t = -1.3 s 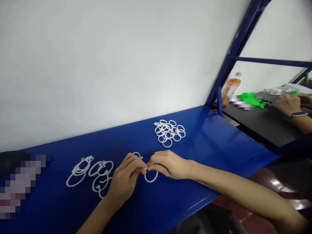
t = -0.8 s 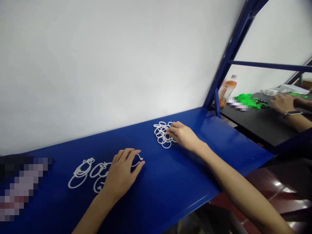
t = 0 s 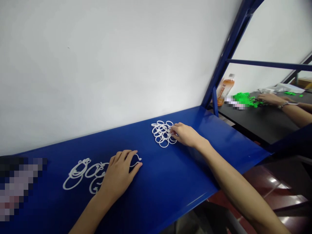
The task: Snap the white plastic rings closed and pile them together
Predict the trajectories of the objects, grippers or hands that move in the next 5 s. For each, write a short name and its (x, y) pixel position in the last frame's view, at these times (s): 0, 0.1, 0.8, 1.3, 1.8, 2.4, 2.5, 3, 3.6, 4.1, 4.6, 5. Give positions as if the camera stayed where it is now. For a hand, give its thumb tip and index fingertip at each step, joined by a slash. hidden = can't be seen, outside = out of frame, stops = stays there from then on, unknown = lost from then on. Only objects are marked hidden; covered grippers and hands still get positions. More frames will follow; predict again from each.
white plastic ring: (134, 161) (134, 160) (136, 160) (143, 164) (145, 176) (153, 154) (152, 155) (148, 166) stops
left hand: (140, 161)/(138, 152) (140, 163)/(138, 152) (143, 162)/(143, 155) (141, 160)/(138, 162) (144, 165)/(141, 170) (139, 159)/(137, 157) (140, 160)/(139, 156) (143, 163)/(144, 159) (143, 165)/(144, 163) stops
right hand: (173, 135)/(172, 134) (173, 135)/(172, 134) (156, 148)/(152, 146) (148, 161)/(144, 159) (147, 170)/(146, 173) (153, 149)/(151, 150) (153, 150)/(150, 149) (149, 161)/(147, 161) (147, 165)/(147, 164) (147, 165)/(147, 163) (187, 125)/(187, 116) (190, 132)/(195, 117)

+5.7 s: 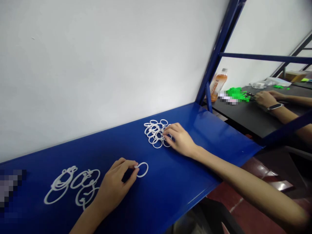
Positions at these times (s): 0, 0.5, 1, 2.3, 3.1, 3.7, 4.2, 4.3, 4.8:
white plastic ring: (142, 170) (140, 171) (160, 136) hidden hidden hidden hidden hidden hidden
white plastic ring: hidden hidden hidden (142, 158) (142, 165) (143, 170) (149, 151) (156, 139) (163, 132)
left hand: (137, 169)/(137, 166) (135, 168)/(135, 166) (103, 166)/(109, 156) (128, 161)/(135, 158) (133, 166)/(137, 163) (134, 168)/(137, 165) (122, 161)/(126, 155) (108, 161)/(114, 153) (103, 165)/(108, 161)
right hand: (165, 136)/(163, 136) (141, 168)/(141, 164) (162, 133)/(163, 134) (143, 162)/(139, 162) (143, 164)/(138, 159) (144, 168)/(143, 172) (150, 147)/(144, 147) (158, 133)/(154, 133) (165, 126)/(162, 125)

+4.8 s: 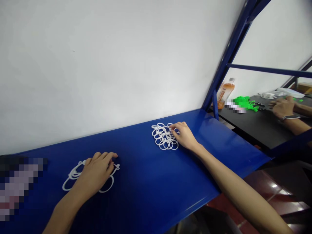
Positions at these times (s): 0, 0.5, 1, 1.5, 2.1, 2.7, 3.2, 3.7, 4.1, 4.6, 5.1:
white plastic ring: (112, 170) (115, 168) (132, 163) (153, 171) (153, 172) (154, 175) (162, 145) (170, 126) hidden hidden hidden
white plastic ring: (100, 169) (100, 169) (100, 169) (100, 169) (100, 169) (100, 169) (106, 168) (109, 167) (122, 160) (142, 168) (145, 173)
left hand: (113, 161)/(117, 158) (109, 160)/(116, 153) (129, 157)/(126, 161) (145, 167)/(142, 168) (144, 166)/(147, 165) (142, 167)/(148, 162) (131, 160)/(132, 149) (112, 165)/(117, 162) (119, 155)/(117, 159) (141, 162)/(138, 166) (140, 166)/(141, 173)
right hand: (172, 129)/(169, 128) (166, 134)/(164, 134) (153, 158)/(151, 156) (151, 165)/(147, 166) (151, 165)/(149, 166) (151, 170)/(152, 169) (162, 140)/(156, 141) (169, 124)/(166, 124) (153, 136)/(151, 137) (144, 163)/(138, 164) (146, 169)/(143, 169)

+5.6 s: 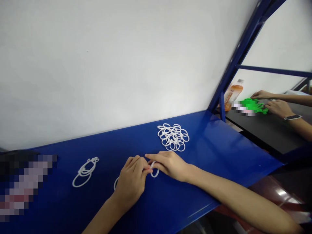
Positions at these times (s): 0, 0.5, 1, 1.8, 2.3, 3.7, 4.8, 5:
white plastic ring: (155, 170) (154, 171) (174, 126) hidden hidden hidden hidden hidden
white plastic ring: (121, 185) (121, 185) (121, 185) (140, 166) (151, 169) (154, 177) (170, 136) (170, 136)
white plastic ring: (89, 166) (89, 166) (89, 166) (89, 166) (89, 166) (89, 166) (102, 165) (104, 165)
white plastic ring: (81, 179) (81, 179) (81, 179) (81, 179) (81, 179) (81, 179) (93, 171) (92, 171)
left hand: (148, 164)/(148, 171) (145, 163)/(148, 163) (121, 168)/(130, 160) (137, 159)/(133, 164) (147, 162)/(143, 169) (144, 167)/(145, 172) (131, 156)/(131, 151) (125, 156)/(119, 149)
right hand: (151, 167)/(145, 156) (154, 167)/(150, 169) (172, 128)/(171, 128) (157, 144)/(154, 142) (152, 165)/(148, 166) (152, 174)/(152, 176) (173, 131)/(171, 130) (172, 132)/(170, 130)

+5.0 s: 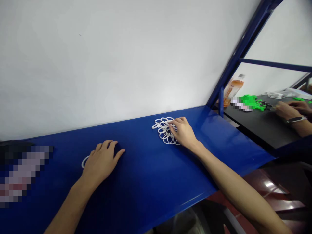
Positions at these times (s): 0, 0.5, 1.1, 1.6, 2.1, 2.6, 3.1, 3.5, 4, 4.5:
white plastic ring: (101, 157) (106, 157) (119, 153) (147, 164) (145, 165) (143, 161) (145, 157) (145, 158) (145, 151) (150, 159)
white plastic ring: (89, 162) hidden hidden (97, 161) stops
left hand: (123, 149)/(117, 142) (108, 152)/(111, 151) (123, 145)/(123, 145) (143, 157)/(144, 154) (148, 168)/(147, 158) (146, 163)/(145, 154) (146, 160)/(145, 150) (147, 162)/(145, 152) (142, 153)/(141, 154) (144, 154)/(143, 153)
right hand: (170, 126)/(168, 124) (165, 130)/(163, 129) (161, 133)/(159, 133) (152, 156)/(147, 153) (152, 164)/(149, 159) (151, 158)/(147, 156) (152, 158)/(150, 156) (152, 158)/(148, 156) (151, 157)/(146, 145) (150, 154)/(150, 153)

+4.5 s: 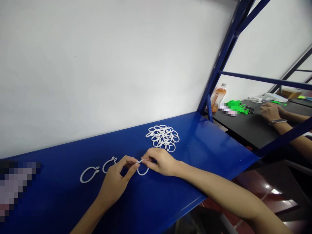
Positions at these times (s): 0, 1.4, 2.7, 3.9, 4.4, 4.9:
white plastic ring: (143, 168) (143, 177) (156, 140) (160, 153) stops
white plastic ring: (109, 166) (109, 166) (111, 168) (137, 163) (140, 174) (141, 178)
left hand: (138, 163)/(136, 163) (136, 165)/(139, 173) (113, 162)/(115, 160) (132, 160)/(129, 166) (139, 168)/(136, 172) (139, 170)/(136, 178)
right hand: (143, 162)/(143, 162) (140, 174)/(143, 173) (154, 144)/(154, 143) (141, 163)/(140, 161) (142, 170)/(141, 172) (143, 175)/(140, 177)

